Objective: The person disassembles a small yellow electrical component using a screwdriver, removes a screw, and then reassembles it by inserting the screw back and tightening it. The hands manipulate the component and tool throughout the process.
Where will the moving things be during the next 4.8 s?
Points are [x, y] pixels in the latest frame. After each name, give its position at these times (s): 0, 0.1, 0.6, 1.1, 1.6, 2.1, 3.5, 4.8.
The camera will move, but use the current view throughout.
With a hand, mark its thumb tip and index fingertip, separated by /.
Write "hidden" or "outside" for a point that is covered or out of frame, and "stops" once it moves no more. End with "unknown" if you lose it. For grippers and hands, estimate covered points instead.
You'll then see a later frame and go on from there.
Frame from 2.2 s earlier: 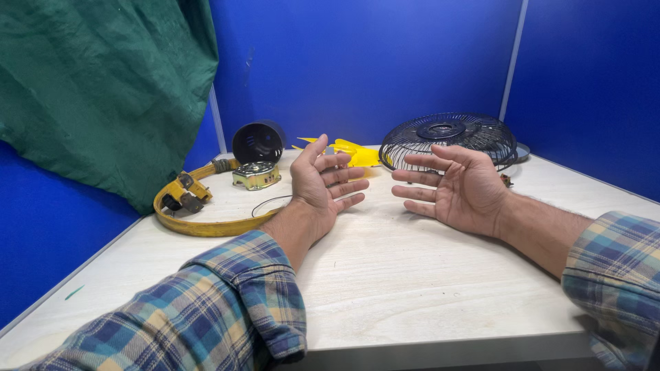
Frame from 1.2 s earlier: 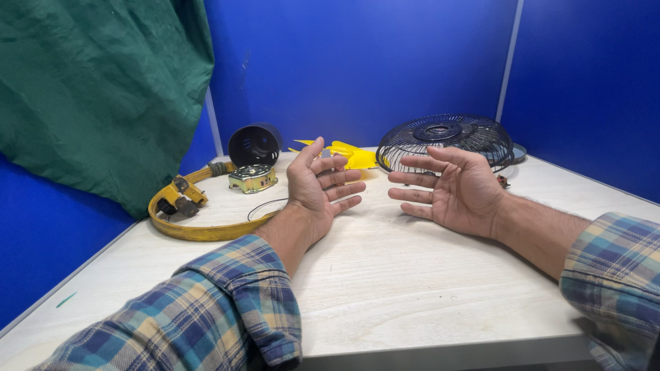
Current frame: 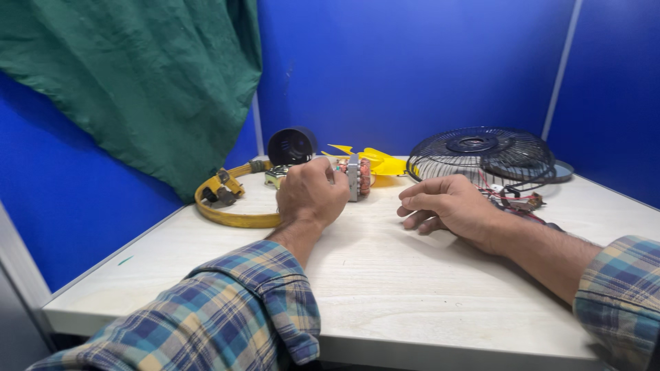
yellow plastic component with black knob: [223, 189] [223, 189] [223, 189] [229, 183] [235, 178] [327, 157] [383, 174] [372, 184]
left hand: [338, 174]/[333, 180] [324, 177]/[314, 177] [294, 175]/[278, 175] [248, 190]/[204, 149] [243, 196]/[235, 167] [329, 153]/[318, 145] [377, 184]/[380, 158] [371, 211]/[368, 170]
right hand: [408, 201]/[401, 202] [404, 204]/[397, 205] [399, 209]/[390, 210] [321, 201]/[312, 184] [267, 188]/[268, 176] [336, 174]/[332, 155] [396, 182]/[384, 170] [387, 208]/[379, 166]

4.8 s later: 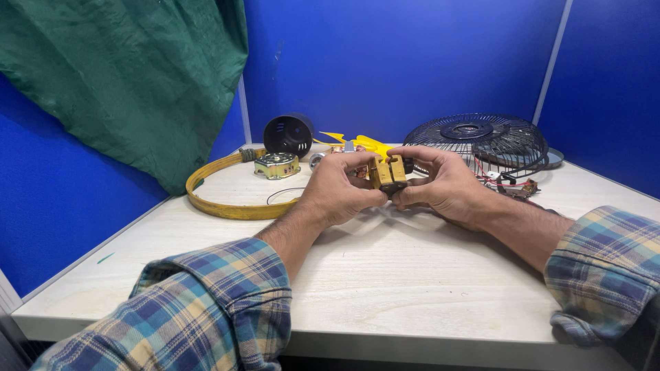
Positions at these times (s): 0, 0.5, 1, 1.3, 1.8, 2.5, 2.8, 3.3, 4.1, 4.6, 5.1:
yellow plastic component with black knob: [389, 173] [388, 169] [386, 170] [387, 169] [386, 168] [377, 175] [376, 184] [378, 175] [374, 181] [346, 175] [345, 175]
red and black screwdriver: hidden hidden hidden hidden hidden [518, 204] [518, 204] [518, 204] [486, 192] [471, 142] [441, 169]
left hand: [384, 202]/[379, 158] [381, 193]/[375, 156] [380, 158]/[373, 174] [372, 145]/[370, 179] [378, 154]/[384, 160] [381, 187]/[366, 143] [381, 210]/[372, 162] [392, 192]/[377, 156] [382, 212]/[372, 174] [353, 147]/[360, 161] [340, 146]/[361, 165]
right hand: [400, 199]/[390, 155] [396, 192]/[387, 148] [401, 162]/[389, 158] [406, 152]/[387, 162] [403, 169]/[383, 151] [392, 193]/[389, 171] [392, 204]/[388, 178] [388, 203]/[392, 183] [506, 208]/[499, 190] [503, 152]/[496, 142] [472, 175]/[464, 163]

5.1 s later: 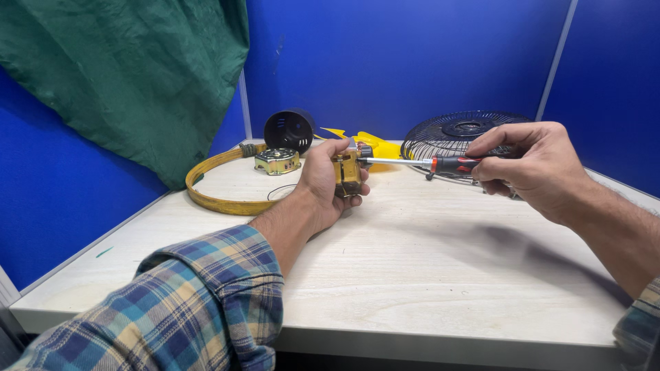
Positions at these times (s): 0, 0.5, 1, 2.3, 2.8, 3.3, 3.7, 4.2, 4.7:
yellow plastic component with black knob: [349, 171] [351, 170] [359, 178] [354, 166] [354, 164] [356, 161] [355, 164] [358, 165] [353, 155]
left hand: [344, 142]/[365, 161] [350, 147]/[363, 155] [375, 176]/[361, 135] [376, 197]/[364, 150] [370, 189]/[366, 154] [372, 185]/[368, 153] [372, 189]/[369, 157] [374, 194]/[367, 157] [365, 169]/[358, 157]
right hand: [477, 172]/[469, 160] [468, 170]/[464, 158] [487, 159]/[479, 155] [470, 170]/[461, 154] [475, 169]/[466, 159] [476, 163]/[468, 164] [483, 152]/[472, 156] [481, 164]/[471, 160] [470, 161]/[461, 151]

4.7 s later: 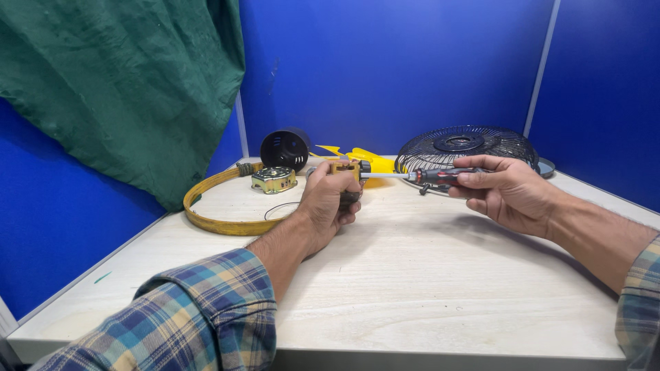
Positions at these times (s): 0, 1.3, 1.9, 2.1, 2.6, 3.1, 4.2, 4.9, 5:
yellow plastic component with black knob: [348, 173] [345, 166] [348, 161] [341, 162] [347, 160] [350, 157] [340, 161] [328, 175] [328, 173]
red and black screwdriver: [426, 176] [420, 193] [426, 190] [420, 188] [421, 187] [422, 194] [414, 197] [406, 206] [406, 199]
left hand: [359, 187]/[353, 174] [357, 181]/[353, 172] [362, 171]/[360, 165] [353, 179]/[355, 172] [354, 175]/[338, 139] [359, 170]/[344, 134] [352, 176]/[336, 147] [347, 191]/[341, 186] [342, 194]/[337, 192]
right hand: [461, 176]/[452, 165] [443, 187]/[436, 210] [441, 211]/[435, 200] [432, 209]/[426, 185] [435, 206]/[429, 191] [434, 216]/[432, 199] [426, 217]/[420, 207] [421, 213]/[407, 217] [418, 217]/[411, 211]

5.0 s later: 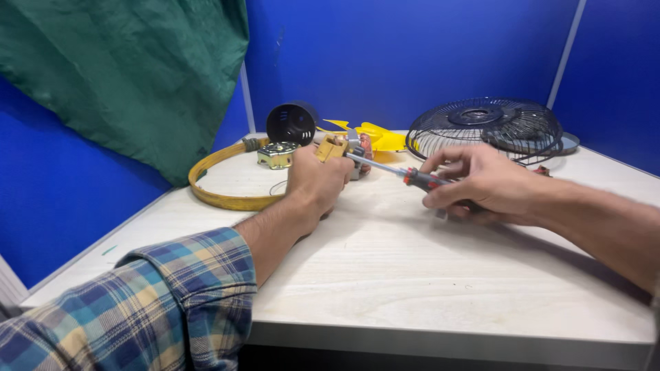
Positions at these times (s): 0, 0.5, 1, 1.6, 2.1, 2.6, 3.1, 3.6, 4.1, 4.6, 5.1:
yellow plastic component with black knob: [333, 149] [330, 148] [326, 146] [328, 150] [328, 151] [334, 150] [389, 166] [422, 172] [432, 184] [426, 180] [400, 172]
red and black screwdriver: [415, 177] [417, 176] [410, 160] [415, 179] [413, 170] [426, 172] [432, 190] [476, 194] stops
left hand: [347, 171]/[342, 169] [344, 171]/[353, 169] [344, 170]/[337, 168] [342, 179]/[338, 168] [342, 180]/[338, 174] [349, 181]/[340, 161] [397, 190]/[378, 144] [420, 178]/[412, 159] [426, 185]/[403, 162] [395, 162]/[384, 161] [247, 148]/[243, 144]
right hand: [426, 196]/[420, 191] [430, 163]/[438, 197] [421, 181]/[417, 151] [431, 170]/[428, 192] [422, 188]/[418, 163] [437, 158]/[440, 180] [433, 191]/[432, 158] [442, 175]/[427, 154] [436, 205]/[420, 165] [428, 200]/[427, 169] [398, 193]/[396, 159]

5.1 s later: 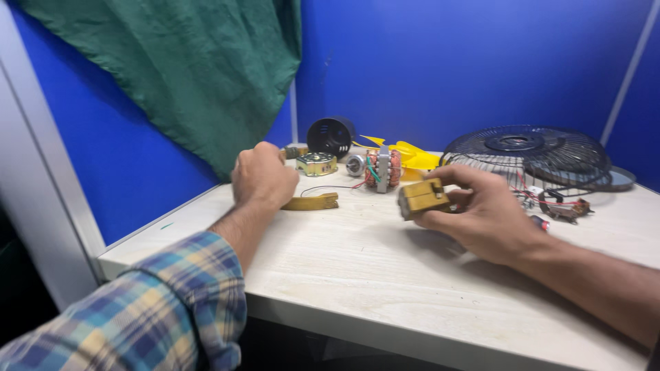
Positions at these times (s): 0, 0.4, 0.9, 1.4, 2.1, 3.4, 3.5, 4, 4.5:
yellow plastic component with black knob: [423, 198] [319, 211] [300, 214] [331, 210] [388, 170] [429, 172] [430, 173] [419, 183] [415, 192]
small screw: hidden hidden hidden hidden hidden hidden [404, 169] [388, 164] hidden
left hand: [286, 170]/[282, 165] [270, 196]/[265, 188] [237, 201]/[225, 192] [250, 195]/[236, 188] [345, 133]/[336, 138] [398, 171]/[402, 172] [398, 172]/[402, 172] [386, 170]/[389, 170] [392, 178]/[395, 178]
right hand: [420, 218]/[420, 186] [316, 231]/[317, 193] [298, 236]/[299, 201] [331, 230]/[329, 197] [384, 172]/[386, 164] [430, 184]/[429, 158] [427, 189]/[432, 160] [414, 197]/[421, 150] [412, 184]/[404, 167]

